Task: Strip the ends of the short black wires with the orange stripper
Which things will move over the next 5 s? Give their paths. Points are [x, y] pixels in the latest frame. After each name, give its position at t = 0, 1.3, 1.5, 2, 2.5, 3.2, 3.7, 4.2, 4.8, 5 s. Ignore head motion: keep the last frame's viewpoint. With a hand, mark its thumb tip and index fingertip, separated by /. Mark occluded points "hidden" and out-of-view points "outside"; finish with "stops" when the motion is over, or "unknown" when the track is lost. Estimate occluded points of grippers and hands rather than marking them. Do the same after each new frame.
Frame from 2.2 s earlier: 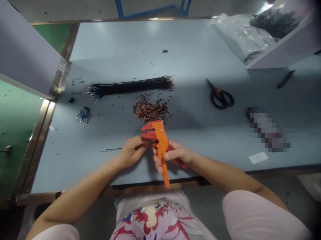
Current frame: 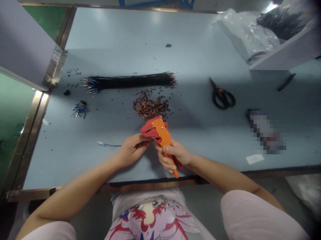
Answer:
orange wire stripper: [164, 139] [173, 121] [172, 122] [172, 122] [171, 125] [158, 140] [159, 134] [160, 135] [158, 140] [159, 139]
short black wire with blue tip: [121, 146] [116, 121] [126, 130] [110, 140] [120, 140] [101, 129] [107, 126] [112, 129] stops
left hand: [148, 143]/[154, 141] [124, 120]/[130, 126] [135, 128]/[134, 134] [143, 134]/[141, 127] [147, 136]/[147, 133] [126, 120]/[128, 120] [132, 126]/[136, 124] [134, 130]/[137, 128] [137, 131]/[139, 130] [137, 132]/[139, 131]
right hand: [163, 147]/[163, 152] [176, 117]/[167, 123] [175, 118]/[167, 124] [174, 119]/[166, 125] [172, 122]/[165, 124] [157, 154]/[151, 145] [158, 147]/[152, 140] [159, 152]/[151, 143] [157, 153]/[152, 150] [157, 152]/[152, 150]

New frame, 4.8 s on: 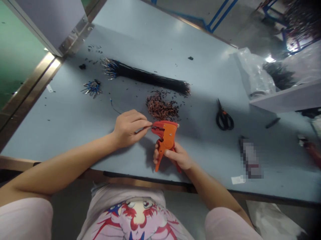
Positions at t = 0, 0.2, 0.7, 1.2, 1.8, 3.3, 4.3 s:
orange wire stripper: [168, 140] [168, 140] [170, 139] [169, 140] [170, 142] [173, 136] [180, 136]
short black wire with blue tip: [126, 118] [126, 118] [127, 119] [127, 121] [130, 125] [133, 120] [135, 118]
left hand: [149, 126]/[151, 126] [149, 127]/[151, 126] [150, 128]/[151, 127] [148, 130]/[151, 130] [149, 131]/[151, 132] [144, 120]/[146, 122] [143, 124]/[149, 123]
right hand: [165, 152]/[157, 148] [165, 151]/[157, 148] [166, 148]/[160, 150] [164, 151]/[160, 152] [161, 154]/[164, 158] [171, 153]/[163, 146] [186, 143]/[170, 141]

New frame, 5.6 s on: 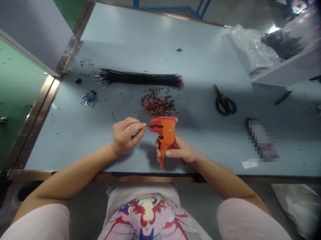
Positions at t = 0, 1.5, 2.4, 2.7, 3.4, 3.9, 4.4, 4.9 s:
orange wire stripper: [168, 136] [168, 136] [169, 137] [170, 138] [176, 126] [164, 132] [162, 125] [164, 130]
left hand: [144, 127]/[145, 126] [146, 129]/[148, 129] [146, 131]/[148, 132] [145, 133]/[148, 134] [142, 125]/[146, 124] [141, 123]/[144, 124] [138, 117]/[140, 115] [144, 123]/[146, 123]
right hand: [165, 155]/[157, 147] [162, 153]/[160, 149] [161, 152]/[166, 157] [162, 153]/[170, 160] [173, 140]/[168, 138] [169, 150]/[159, 138] [165, 142]/[157, 130] [166, 142]/[157, 140]

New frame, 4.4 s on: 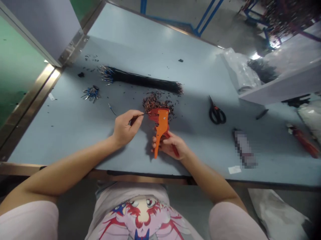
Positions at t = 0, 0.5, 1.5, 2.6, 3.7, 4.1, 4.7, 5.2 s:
orange wire stripper: [162, 127] [165, 131] [165, 132] [166, 132] [170, 126] [151, 142] [153, 144] [153, 144]
short black wire with blue tip: [128, 120] [134, 125] [132, 125] [133, 127] [130, 121] [119, 115] [135, 133] [133, 126]
left hand: [142, 117]/[144, 115] [146, 123]/[148, 123] [146, 124]/[147, 126] [147, 125]/[147, 127] [142, 119]/[144, 118] [138, 116]/[139, 116] [155, 141]/[154, 145] [145, 131]/[146, 130]
right hand: [165, 142]/[157, 131] [166, 142]/[157, 140] [165, 142]/[159, 142] [165, 142]/[160, 145] [171, 137]/[162, 133] [156, 148]/[156, 135] [167, 143]/[164, 144] [174, 130]/[168, 127]

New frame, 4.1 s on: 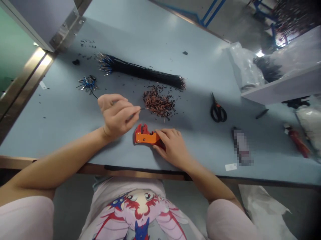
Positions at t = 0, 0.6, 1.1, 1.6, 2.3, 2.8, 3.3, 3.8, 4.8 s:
orange wire stripper: [150, 138] [153, 140] [153, 140] [153, 140] [151, 141] [175, 122] [169, 125] [168, 128] [169, 130]
short black wire with blue tip: [118, 109] [134, 129] [132, 121] [130, 122] [135, 116] [129, 106] [132, 113] [137, 120] [136, 125]
left hand: [139, 111]/[140, 110] [155, 137]/[154, 141] [145, 126]/[146, 126] [147, 127]/[149, 128] [146, 116]/[141, 116] [139, 104]/[139, 105] [142, 113]/[143, 112] [148, 119]/[149, 120] [148, 122]/[148, 125]
right hand: [155, 145]/[155, 131] [167, 140]/[164, 141] [175, 127]/[169, 124] [164, 135]/[163, 133] [155, 149]/[156, 135] [175, 132]/[171, 125] [173, 129]/[162, 130] [173, 136]/[160, 138] [169, 139]/[163, 142]

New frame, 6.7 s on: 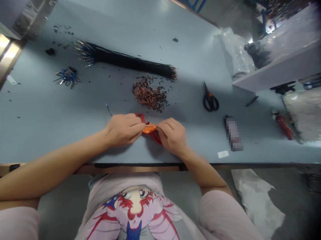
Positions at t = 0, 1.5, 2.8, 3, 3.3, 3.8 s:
orange wire stripper: [150, 130] [148, 128] [159, 120] stops
short black wire with blue tip: [128, 124] [113, 100] [123, 114] [123, 114] [122, 115] [130, 124]
left hand: [143, 129]/[142, 129] [126, 97]/[128, 98] [134, 111]/[135, 112] [135, 112]/[136, 114] [134, 113]/[135, 115] [142, 122]/[142, 127]
right hand: [160, 127]/[156, 128] [157, 138]/[157, 127] [166, 135]/[151, 133] stops

